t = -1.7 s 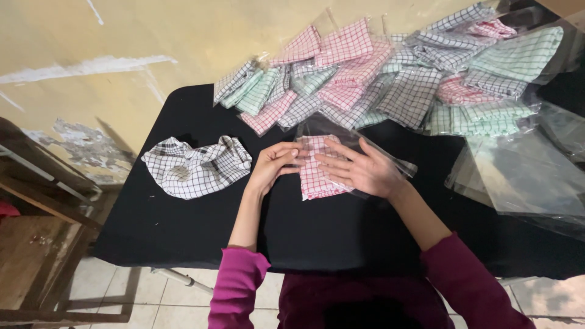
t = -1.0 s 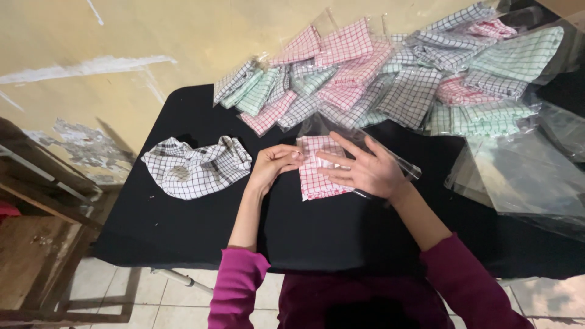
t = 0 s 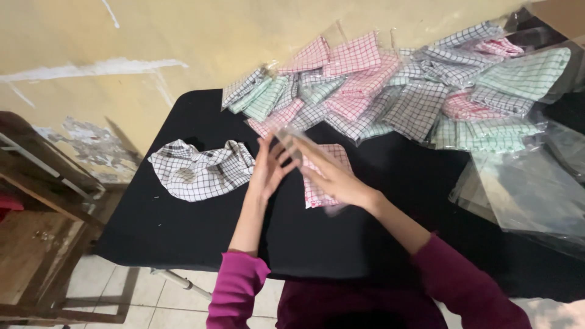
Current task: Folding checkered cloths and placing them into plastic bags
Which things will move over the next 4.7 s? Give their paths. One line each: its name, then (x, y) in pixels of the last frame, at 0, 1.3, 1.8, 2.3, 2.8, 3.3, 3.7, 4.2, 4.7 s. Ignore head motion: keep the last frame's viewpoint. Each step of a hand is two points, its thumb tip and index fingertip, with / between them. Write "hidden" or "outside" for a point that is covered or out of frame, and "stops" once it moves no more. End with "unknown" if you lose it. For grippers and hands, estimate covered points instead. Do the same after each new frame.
pink checkered cloth: (327, 175) (327, 175) (327, 175) (329, 171) (353, 167) stops
clear plastic bag: (311, 166) (269, 145) (265, 148) (264, 147) (267, 146) (265, 144) (265, 145) (270, 150) (268, 153)
left hand: (260, 139)/(275, 128) (257, 135)/(259, 123) (241, 134)/(244, 123) (238, 135)/(243, 123) (239, 134)/(244, 122) (244, 136)/(248, 122) (245, 134)/(250, 126) (245, 136)/(247, 120) (232, 139)/(239, 119)
right hand: (301, 169)/(291, 141) (280, 170)/(267, 149) (345, 154)/(342, 146) (341, 171)/(339, 141) (324, 182)/(308, 171) (285, 161)/(270, 141) (279, 162)/(267, 138) (275, 166)/(265, 137) (277, 163)/(271, 139)

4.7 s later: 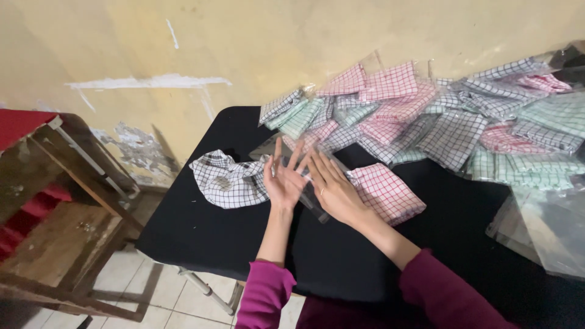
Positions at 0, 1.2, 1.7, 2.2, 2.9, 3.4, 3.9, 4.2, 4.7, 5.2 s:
pink checkered cloth: (386, 194) (386, 194) (386, 194) (386, 194) (383, 191) (389, 209) (355, 206) (347, 193) (336, 185) (320, 186)
left hand: (269, 156)/(278, 137) (284, 157)/(296, 138) (288, 153)/(299, 139) (274, 152)/(282, 139) (271, 154)/(280, 141) (271, 153)/(281, 142) (272, 155)/(282, 143) (272, 155)/(282, 142) (273, 156)/(292, 146) (293, 159)/(290, 146)
right hand: (311, 182)/(307, 158) (303, 184)/(297, 157) (303, 181)/(296, 157) (356, 198)/(354, 191) (370, 201)/(379, 178) (395, 218)/(381, 198) (369, 218)/(348, 203) (356, 204)/(339, 188) (344, 199)/(332, 176) (318, 195)/(318, 169)

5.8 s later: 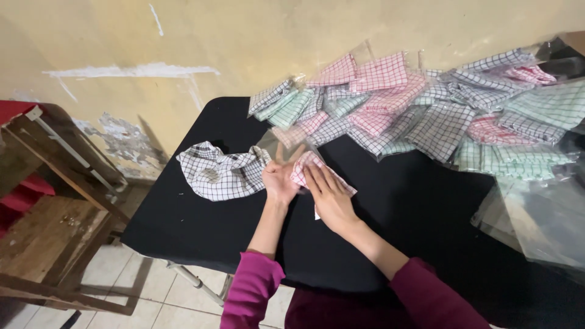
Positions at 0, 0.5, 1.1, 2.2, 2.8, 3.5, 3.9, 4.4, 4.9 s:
pink checkered cloth: (319, 178) (319, 179) (314, 175) (312, 162) (317, 155) (311, 157) (316, 154) (331, 180) (310, 152)
clear plastic bag: (292, 154) (291, 152) (294, 157) (306, 158) (309, 152) (310, 159) (318, 156) (331, 181) (312, 153)
left hand: (283, 164)/(281, 139) (278, 166)/(282, 138) (290, 166)/(274, 139) (306, 159)/(306, 149) (292, 153)/(295, 150) (296, 161)/(308, 153) (309, 167)/(315, 160) (307, 162)/(313, 165) (295, 142)/(289, 127)
right hand: (316, 192)/(304, 169) (315, 198)/(296, 180) (330, 173)/(343, 156) (326, 175)/(326, 168) (326, 177)/(335, 160) (330, 173)/(329, 171) (335, 172)/(334, 166) (364, 166)/(359, 165) (405, 205)/(399, 195)

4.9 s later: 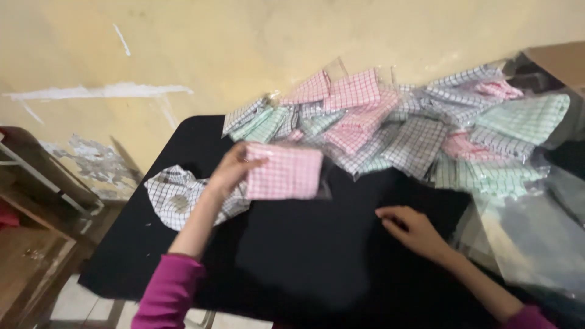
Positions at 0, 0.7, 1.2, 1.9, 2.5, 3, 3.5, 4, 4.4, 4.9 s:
pink checkered cloth: (283, 172) (239, 149) stops
clear plastic bag: (286, 172) (238, 150) stops
black and white checkered cloth: (190, 199) (190, 199) (200, 200) (251, 216) (340, 227) (366, 261) (387, 242) (363, 264) (349, 230) (348, 228)
left hand: (266, 162)/(260, 146) (238, 180)/(237, 175) (234, 180)/(231, 174) (325, 184)/(327, 177) (349, 195)/(331, 198) (325, 169)/(332, 180) (229, 145)/(232, 161) (248, 186)/(241, 176) (264, 159)/(259, 147) (303, 326)/(304, 285)
right hand: (382, 223)/(376, 213) (386, 234)/(377, 220) (386, 237)/(378, 225) (336, 218)/(345, 186) (436, 163)/(436, 170) (446, 183)/(455, 192) (577, 186)/(533, 172) (449, 158)/(440, 151) (415, 148)/(414, 140) (376, 290)/(367, 273)

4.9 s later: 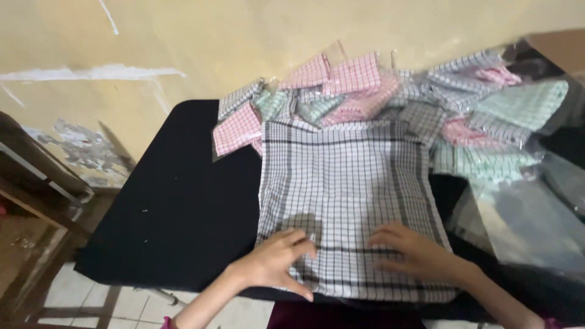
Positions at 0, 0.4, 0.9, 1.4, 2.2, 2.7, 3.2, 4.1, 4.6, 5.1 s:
black and white checkered cloth: (349, 206) (349, 206) (350, 201) (347, 192) (347, 194) (344, 188) (343, 190) (345, 192) (346, 193) (345, 197)
left hand: (309, 297)/(308, 260) (298, 303)/(301, 277) (253, 264)/(259, 262) (237, 231)/(243, 226) (253, 190)/(250, 191) (259, 184)/(252, 183) (260, 192)/(248, 186) (250, 226)/(255, 220) (247, 228)/(249, 223) (248, 243)/(250, 239)
right hand: (377, 264)/(368, 248) (387, 309)/(379, 290) (453, 291)/(438, 281) (496, 254)/(491, 251) (457, 198)/(455, 188) (429, 186)/(432, 177) (433, 194)/(438, 182) (451, 239)/(453, 227) (460, 244)/(452, 236) (463, 252)/(454, 245)

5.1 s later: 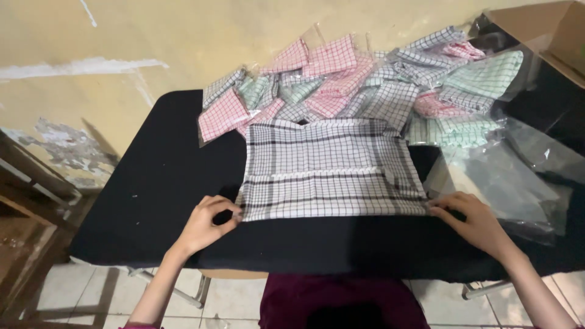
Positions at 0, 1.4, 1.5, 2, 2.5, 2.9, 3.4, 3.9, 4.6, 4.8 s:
black and white checkered cloth: (329, 172) (329, 175) (330, 176) (330, 166) (327, 151) (326, 155) (329, 157) (329, 159) (329, 165) (329, 168)
left hand: (238, 217)/(239, 213) (262, 132)/(261, 125) (260, 132)/(258, 124) (252, 118)/(250, 109) (263, 160)/(262, 155) (250, 166)/(248, 161) (258, 153)/(249, 143) (264, 110)/(271, 102) (249, 138)/(251, 133) (240, 160)/(247, 154)
right hand: (437, 210)/(429, 206) (393, 129)/(390, 116) (397, 128)/(392, 116) (399, 106)/(403, 97) (388, 170)/(384, 155) (404, 163)/(397, 153) (401, 149)/(399, 139) (389, 110)/(388, 100) (412, 133)/(408, 132) (413, 157)/(407, 153)

